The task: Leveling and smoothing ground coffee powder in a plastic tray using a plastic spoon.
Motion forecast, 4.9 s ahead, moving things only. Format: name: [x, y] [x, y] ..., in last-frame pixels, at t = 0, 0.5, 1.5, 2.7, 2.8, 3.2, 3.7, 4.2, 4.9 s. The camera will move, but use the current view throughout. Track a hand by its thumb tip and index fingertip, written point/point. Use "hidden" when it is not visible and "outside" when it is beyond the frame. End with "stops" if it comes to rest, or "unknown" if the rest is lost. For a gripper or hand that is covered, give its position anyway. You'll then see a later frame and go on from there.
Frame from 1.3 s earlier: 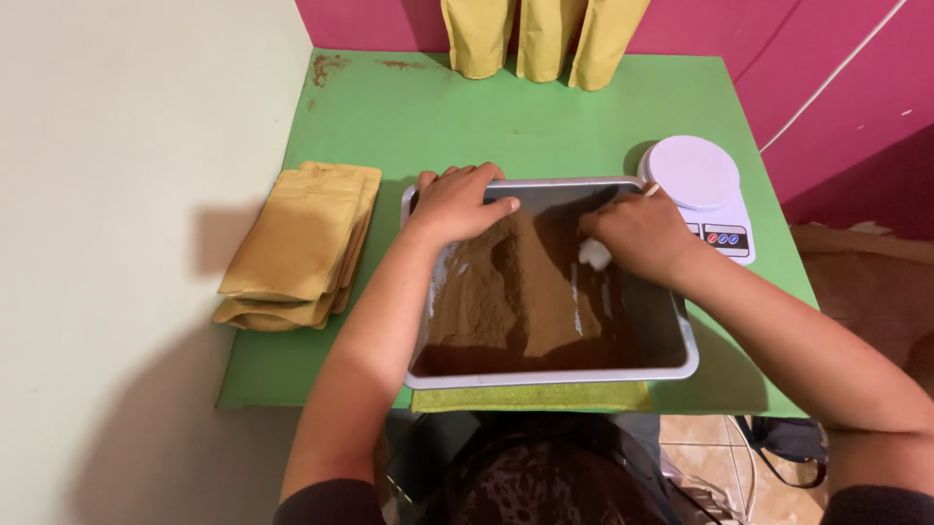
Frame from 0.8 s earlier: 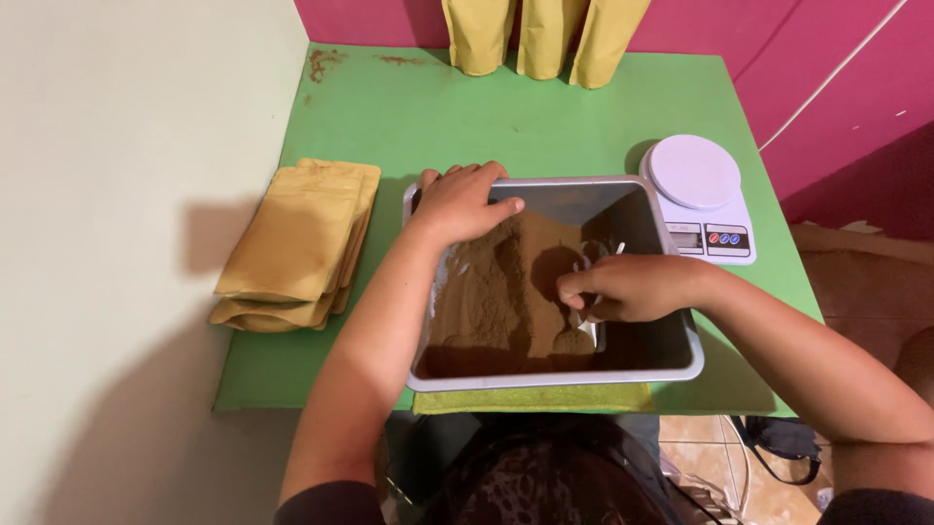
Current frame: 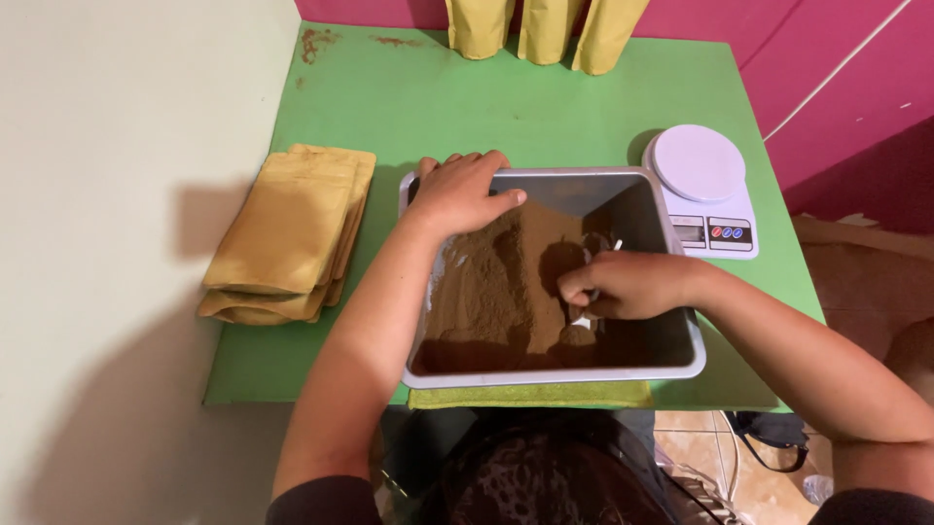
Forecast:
white plastic spoon: [593, 295] [594, 180] [569, 216] [607, 198] [623, 220] [616, 205] [622, 216] [611, 227] [612, 205]
right hand: [589, 312]/[591, 305] [581, 192]/[575, 187] [566, 230]/[561, 225] [596, 199]/[582, 194] [613, 220]/[602, 220] [622, 208]/[600, 200] [611, 217]/[600, 216] [613, 229]/[602, 233] [604, 208]/[594, 212]

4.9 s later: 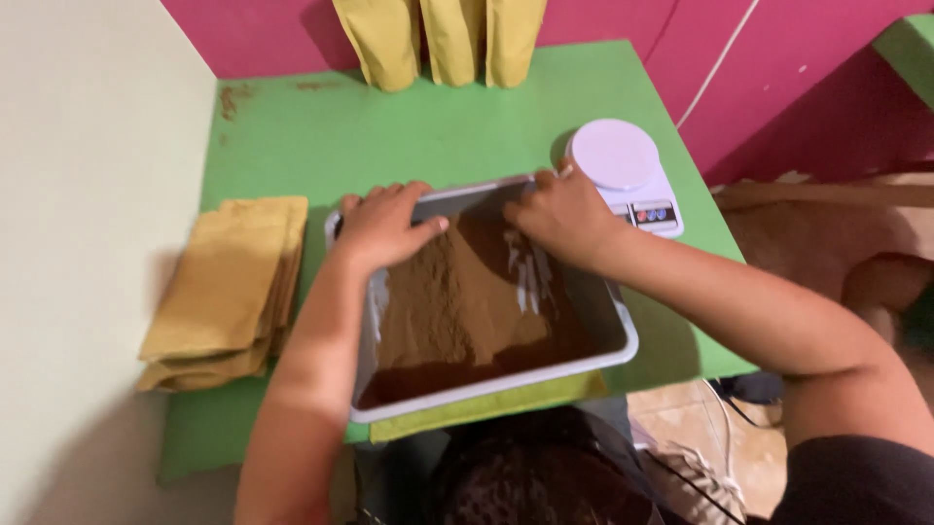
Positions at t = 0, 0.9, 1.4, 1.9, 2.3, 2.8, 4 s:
white plastic spoon: [537, 209] [533, 209] [560, 289] [521, 267] [532, 230] [520, 245] [502, 228]
left hand: [442, 224]/[430, 199] [445, 224]/[433, 200] [447, 225]/[434, 198] [448, 225]/[434, 197] [447, 228]/[433, 200] [447, 227]/[434, 199] [467, 241]/[462, 236]
right hand: [530, 212]/[522, 218] [522, 218]/[525, 226] [554, 315]/[551, 321] [508, 301]/[517, 302] [526, 240]/[517, 242] [510, 281]/[503, 280] [506, 238]/[505, 225]

